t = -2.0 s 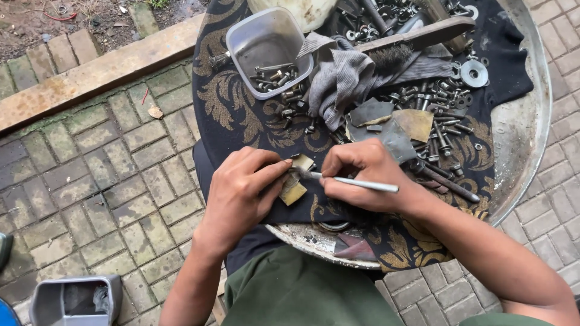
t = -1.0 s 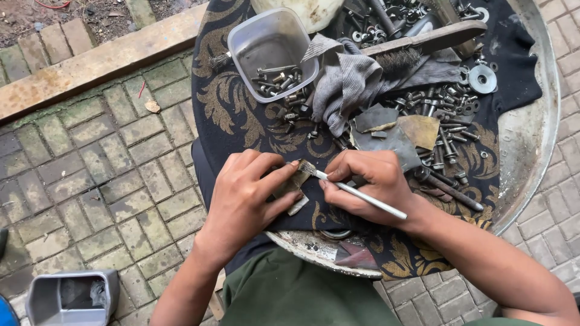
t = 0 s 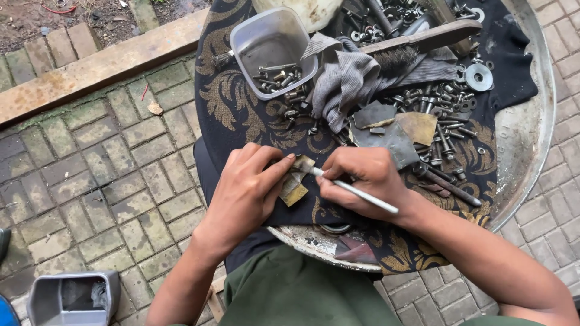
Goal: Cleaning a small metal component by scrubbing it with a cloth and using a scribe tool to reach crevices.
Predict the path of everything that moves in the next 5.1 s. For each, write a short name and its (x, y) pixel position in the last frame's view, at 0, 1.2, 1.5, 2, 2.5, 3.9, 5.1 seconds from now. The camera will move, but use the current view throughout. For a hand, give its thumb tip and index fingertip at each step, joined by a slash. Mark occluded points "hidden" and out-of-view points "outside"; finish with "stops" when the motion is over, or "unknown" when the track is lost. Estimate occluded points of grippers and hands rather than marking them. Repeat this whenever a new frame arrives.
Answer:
thin white-handled brush: (349, 187) (342, 202) (339, 196) (338, 204) (345, 199) (351, 186) (357, 181)
left hand: (285, 172)/(294, 161) (287, 171)/(292, 158) (287, 172)/(293, 160) (289, 173)/(291, 162) (290, 173)/(292, 162) (293, 164)/(290, 153) (294, 163)/(291, 150)
right hand: (319, 176)/(334, 183) (311, 190)/(330, 197) (314, 181)/(331, 190) (309, 189)/(326, 198) (314, 189)/(331, 195) (321, 181)/(335, 184) (325, 174)/(337, 178)

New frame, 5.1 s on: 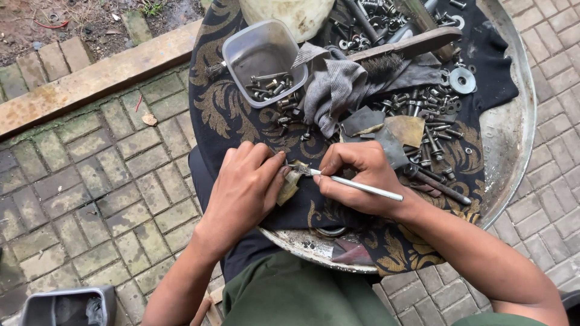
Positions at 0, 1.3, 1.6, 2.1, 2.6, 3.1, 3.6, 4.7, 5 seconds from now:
thin white-handled brush: (350, 183) (339, 192) (340, 192) (343, 188) (336, 204) (336, 198) (342, 190) (346, 182) (346, 185)
left hand: (288, 168)/(285, 156) (287, 178)/(288, 172) (290, 192)/(290, 190) (285, 173)/(281, 171) (287, 168)/(280, 170) stops
right hand: (319, 178)/(331, 181) (313, 186)/(327, 189) (313, 186)/(326, 189) (319, 181)/(332, 184) (308, 190)/(324, 198) (309, 187)/(324, 192) (315, 181)/(329, 186) stops

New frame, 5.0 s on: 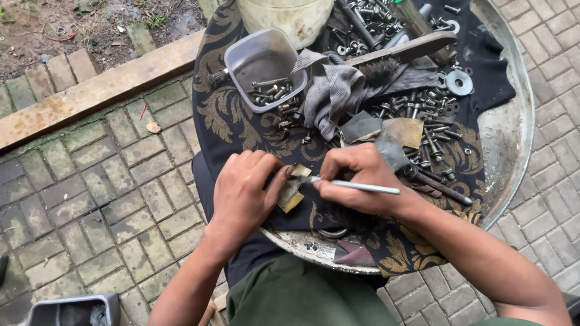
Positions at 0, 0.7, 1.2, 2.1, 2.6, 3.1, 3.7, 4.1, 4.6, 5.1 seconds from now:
left hand: (289, 167)/(280, 170) (285, 182)/(290, 172) (284, 182)/(290, 174) (284, 182)/(288, 172) (284, 182)/(288, 171) (284, 182)/(289, 170) (286, 183)/(291, 172) (282, 179)/(290, 171) (287, 177)/(293, 171) (288, 179)/(294, 169)

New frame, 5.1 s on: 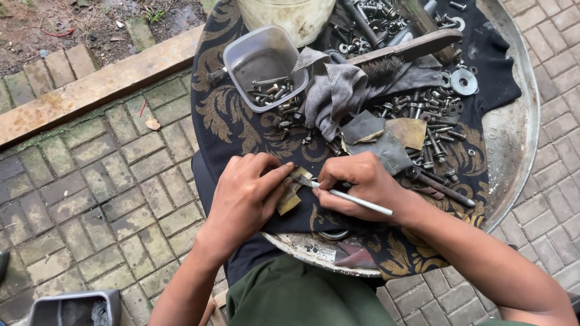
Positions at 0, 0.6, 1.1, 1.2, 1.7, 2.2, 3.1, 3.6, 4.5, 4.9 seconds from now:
thin white-handled brush: (343, 195) (342, 196) (345, 197) (348, 188) (357, 184) (349, 193) (346, 197) (342, 199) (345, 191) (346, 190)
left hand: (287, 179)/(293, 169) (288, 176)/(291, 167) (291, 175)/(291, 169) (289, 176)/(291, 169) (287, 180)/(291, 171) (286, 184)/(288, 178) (285, 185)/(289, 184) stops
right hand: (318, 188)/(331, 193) (315, 186)/(329, 191) (316, 191)/(329, 196) (320, 180)/(332, 183) (326, 179)/(335, 182) (322, 186)/(334, 188) (315, 185)/(332, 192) (311, 191)/(329, 196) (317, 189)/(331, 191) (316, 187)/(328, 189)

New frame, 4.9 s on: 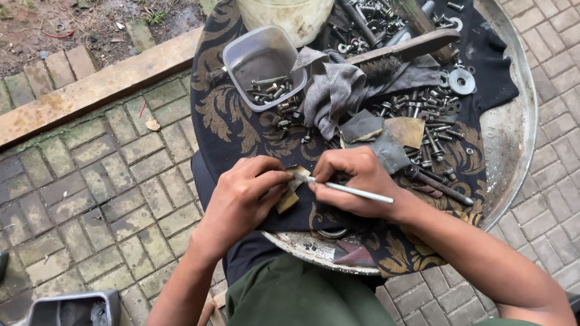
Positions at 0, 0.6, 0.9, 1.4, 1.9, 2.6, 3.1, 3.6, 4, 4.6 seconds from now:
thin white-handled brush: (344, 188) (343, 188) (342, 194) (342, 195) (341, 190) (347, 185) (340, 202) (352, 191) (348, 188) (346, 188)

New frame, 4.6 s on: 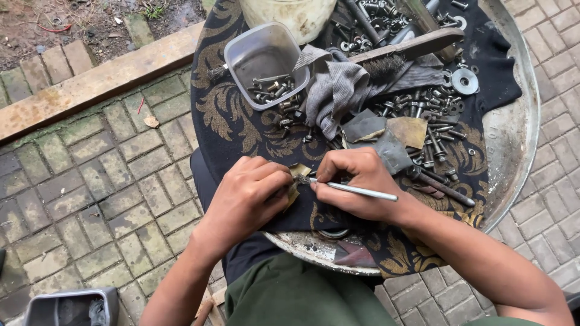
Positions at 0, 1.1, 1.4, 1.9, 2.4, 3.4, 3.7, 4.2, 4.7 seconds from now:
thin white-handled brush: (347, 188) (346, 180) (355, 174) (339, 149) (328, 161) (340, 162) (344, 165) (338, 176) (340, 172)
right hand: (313, 184)/(328, 187) (315, 181)/(327, 185) (318, 174)/(334, 179) (305, 165)/(321, 166) (300, 179)/(313, 177) (306, 173)/(320, 176) (304, 176)/(323, 177) (305, 179)/(324, 180) (303, 173)/(322, 177)

